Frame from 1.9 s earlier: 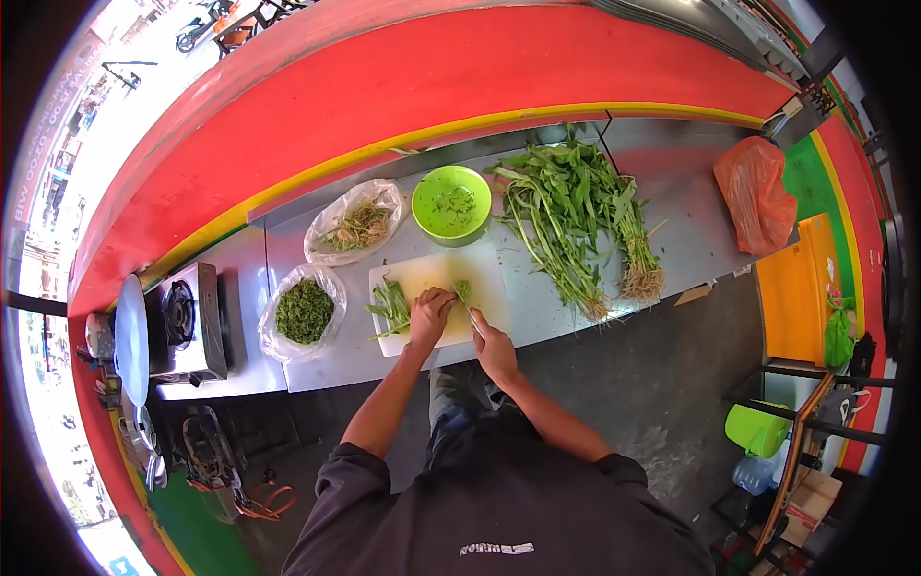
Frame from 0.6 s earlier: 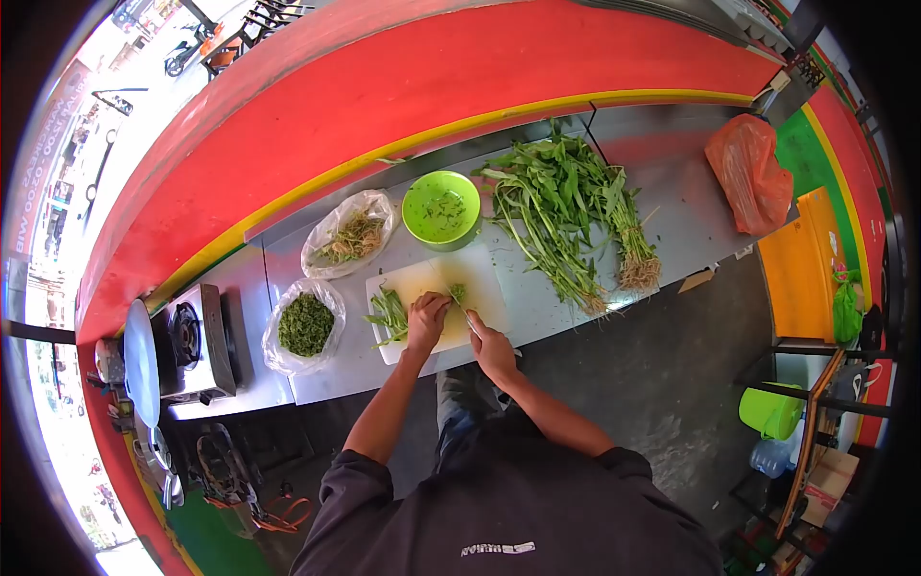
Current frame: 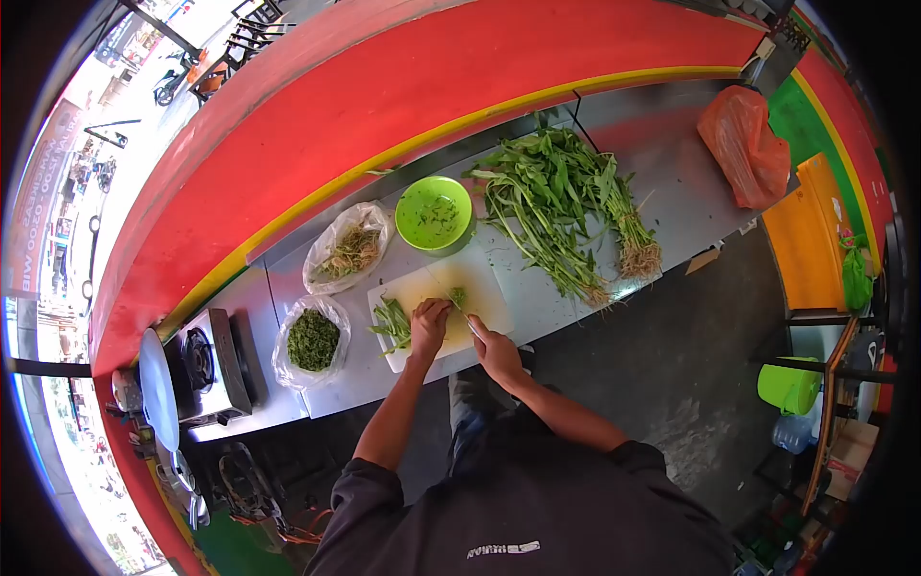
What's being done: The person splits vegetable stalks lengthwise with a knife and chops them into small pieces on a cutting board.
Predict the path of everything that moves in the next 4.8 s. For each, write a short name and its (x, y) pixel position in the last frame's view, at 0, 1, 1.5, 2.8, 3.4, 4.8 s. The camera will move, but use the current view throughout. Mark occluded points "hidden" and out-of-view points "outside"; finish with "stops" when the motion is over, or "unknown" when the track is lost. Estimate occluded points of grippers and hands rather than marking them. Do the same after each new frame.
green vegetable stalk: (410, 341) (409, 342) (407, 343) (408, 347) (450, 307) (451, 308)

